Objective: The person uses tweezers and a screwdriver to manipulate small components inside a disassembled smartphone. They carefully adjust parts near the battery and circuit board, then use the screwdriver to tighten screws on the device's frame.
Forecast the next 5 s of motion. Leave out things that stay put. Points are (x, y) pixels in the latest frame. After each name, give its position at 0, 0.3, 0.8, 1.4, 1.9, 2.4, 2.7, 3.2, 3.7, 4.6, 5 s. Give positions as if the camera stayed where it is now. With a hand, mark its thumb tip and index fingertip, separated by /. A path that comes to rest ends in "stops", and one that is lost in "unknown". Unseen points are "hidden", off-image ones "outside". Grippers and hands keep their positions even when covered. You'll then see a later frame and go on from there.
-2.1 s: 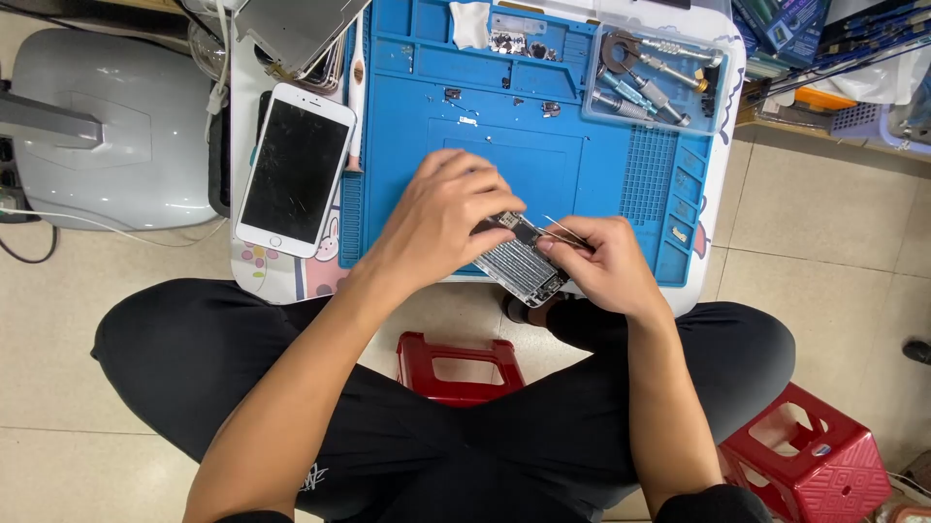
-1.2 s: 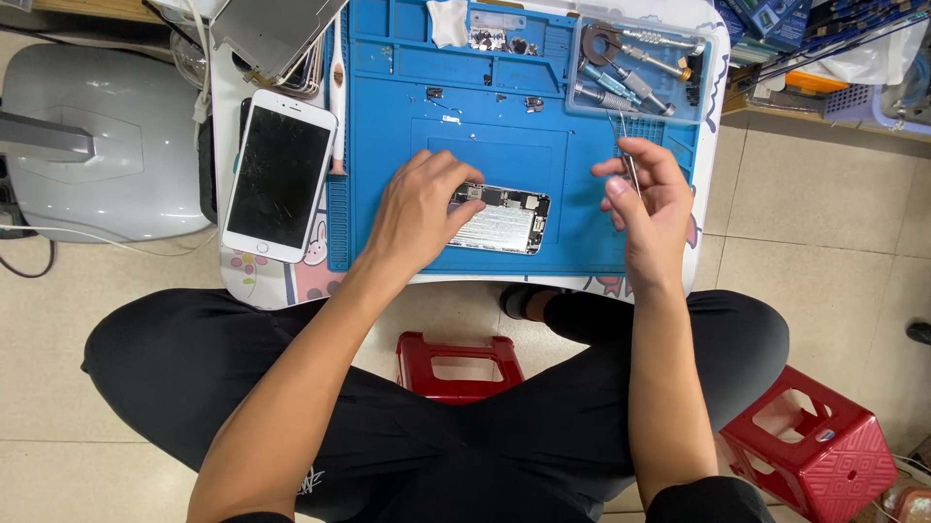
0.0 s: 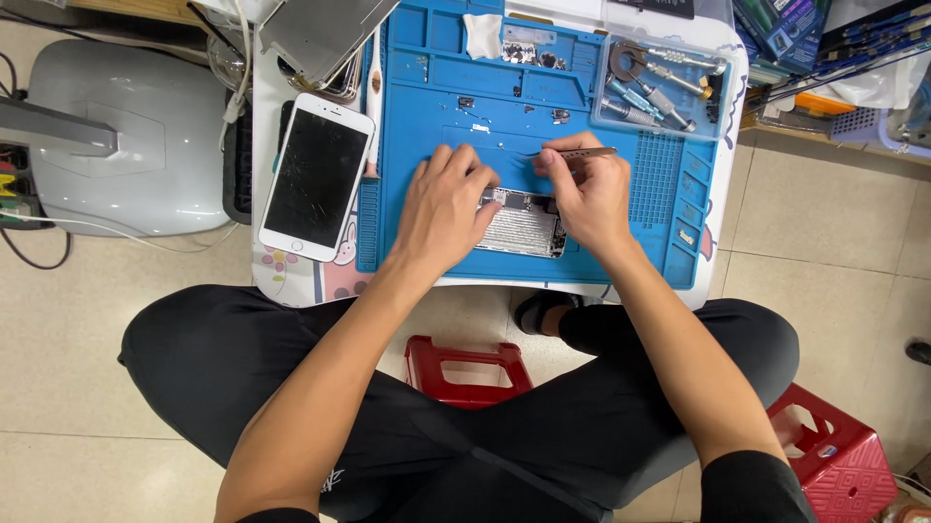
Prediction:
curved metal tweezers: (572, 154) (548, 155) (544, 155) (591, 177) (600, 179) (594, 216) (585, 237) (579, 240) (577, 239) (601, 181) (565, 188)
left hand: (493, 209)/(491, 188) (493, 212)/(491, 188) (492, 202)/(491, 180) (500, 157)/(527, 182) (512, 177)/(522, 174) (504, 181)/(521, 170) (508, 186)/(524, 177) (509, 185)/(528, 173) (508, 188)/(525, 176) (481, 172)/(495, 167) (485, 202)/(489, 183)
right hand: (548, 148)/(545, 147) (526, 149)/(529, 145) (524, 148)/(523, 146) (560, 173)/(560, 174) (571, 176)/(568, 177) (557, 202)/(562, 201) (555, 217)/(551, 214) (550, 219)/(546, 218) (548, 220)/(545, 220) (570, 172)/(568, 175) (543, 185)/(540, 183)

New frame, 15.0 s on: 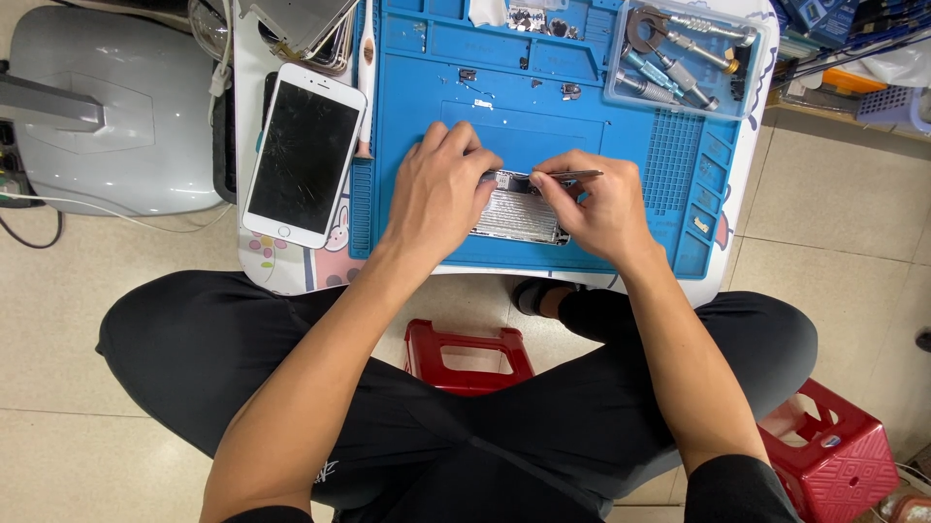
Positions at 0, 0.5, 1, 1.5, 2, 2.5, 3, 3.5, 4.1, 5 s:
curved metal tweezers: (559, 176) (557, 176) (574, 140) (558, 136) (559, 138) (589, 158) (633, 147) (621, 224) (602, 230) (604, 212)
left hand: (488, 187)/(494, 171) (488, 186)/(494, 172) (489, 187)/(495, 171) (489, 187)/(494, 170) (491, 184)/(494, 167) (508, 159)/(515, 160) (512, 157)/(520, 155) (527, 175)/(537, 170) stops
right hand: (539, 171)/(537, 173) (540, 172)/(536, 174) (550, 129)/(549, 123) (535, 125)/(534, 126) (538, 125)/(534, 130) (562, 152)/(555, 157) (606, 138)/(596, 141) (587, 198)/(588, 200) (572, 205)/(566, 212) (568, 195)/(570, 198)

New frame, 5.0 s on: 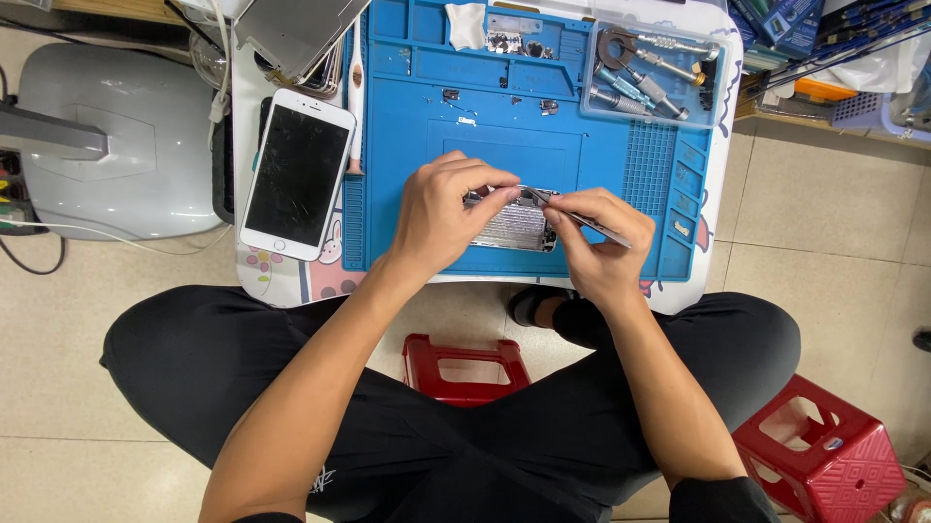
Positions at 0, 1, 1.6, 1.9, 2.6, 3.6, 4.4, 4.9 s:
curved metal tweezers: (579, 218) (547, 202) (539, 202) (541, 201) (555, 197) (556, 208) (539, 210) (537, 211)
left hand: (509, 190)/(520, 184) (477, 207)/(482, 184) stops
right hand: (545, 203)/(546, 205) (523, 196)/(523, 192) (518, 194)/(516, 192) (519, 193)/(519, 192) (531, 188)/(531, 183) (536, 192)/(525, 190) (520, 199)/(508, 195) (515, 200)/(505, 196)

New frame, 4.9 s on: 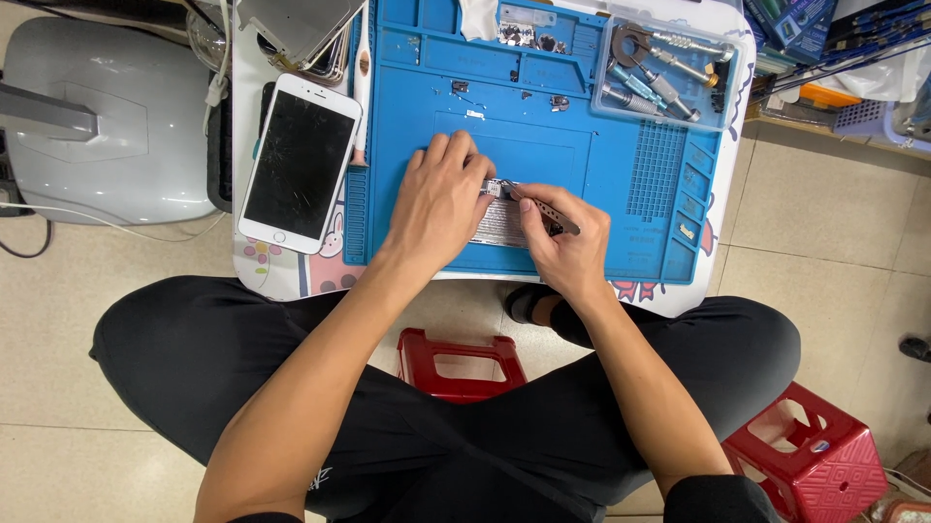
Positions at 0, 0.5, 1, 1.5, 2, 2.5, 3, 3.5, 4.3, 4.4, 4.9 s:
curved metal tweezers: (545, 209) (545, 208) (645, 172) (677, 179) (654, 184) (646, 192) stops
gray precision screwdriver: (666, 92) (666, 92) (666, 92) (666, 92) (666, 92) (666, 92) (667, 88) (705, 104) (559, 158) (552, 162) (541, 163)
right hand: (524, 197)/(514, 192) (527, 197)/(517, 193) (635, 159)/(622, 145) (676, 182)/(674, 160) (644, 192)/(654, 175) (676, 94)/(680, 80) (663, 92)/(675, 84) (675, 104)/(683, 96) (544, 160)/(541, 155) (534, 167)/(532, 159) (526, 167)/(526, 159)

